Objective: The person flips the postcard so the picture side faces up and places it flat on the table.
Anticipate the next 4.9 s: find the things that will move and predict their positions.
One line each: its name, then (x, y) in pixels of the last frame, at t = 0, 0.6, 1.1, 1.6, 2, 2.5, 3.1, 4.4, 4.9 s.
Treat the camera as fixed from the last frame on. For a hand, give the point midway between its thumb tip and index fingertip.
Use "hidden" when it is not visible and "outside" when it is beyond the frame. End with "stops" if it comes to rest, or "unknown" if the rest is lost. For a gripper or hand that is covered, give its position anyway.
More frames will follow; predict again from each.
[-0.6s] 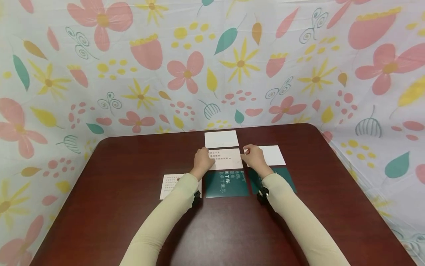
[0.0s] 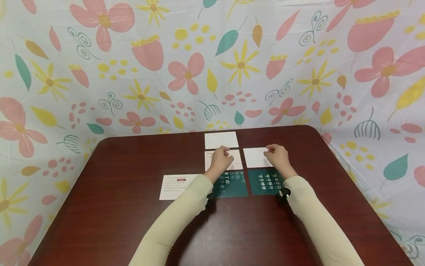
left hand: (238, 153) (251, 156) (252, 157) (252, 157) (249, 156) (248, 153) (248, 151) (249, 153) (251, 155)
right hand: (273, 149) (287, 153) (285, 154) (287, 154) (288, 152) stops

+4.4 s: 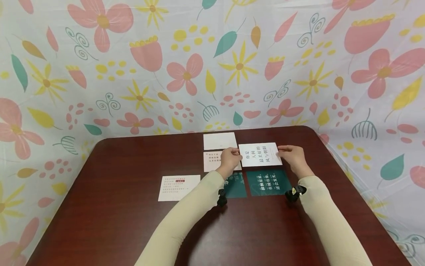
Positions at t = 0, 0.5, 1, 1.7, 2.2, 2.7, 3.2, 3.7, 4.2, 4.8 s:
left hand: (247, 154) (250, 155) (253, 162) (252, 161) (250, 153) (234, 141) (215, 136) (210, 138) (209, 138) (211, 133)
right hand: (285, 150) (285, 150) (283, 153) (282, 155) (277, 148) (258, 138) (244, 134) (240, 136) (242, 135) (242, 130)

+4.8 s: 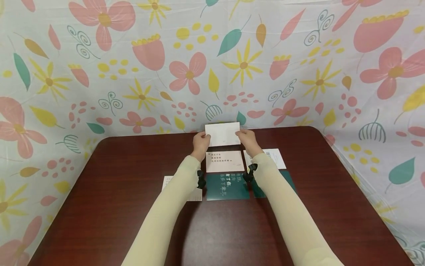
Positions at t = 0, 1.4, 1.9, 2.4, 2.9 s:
left hand: (214, 133) (215, 133) (213, 137) (214, 139) (214, 143)
right hand: (245, 131) (246, 132) (245, 135) (243, 138) (242, 140)

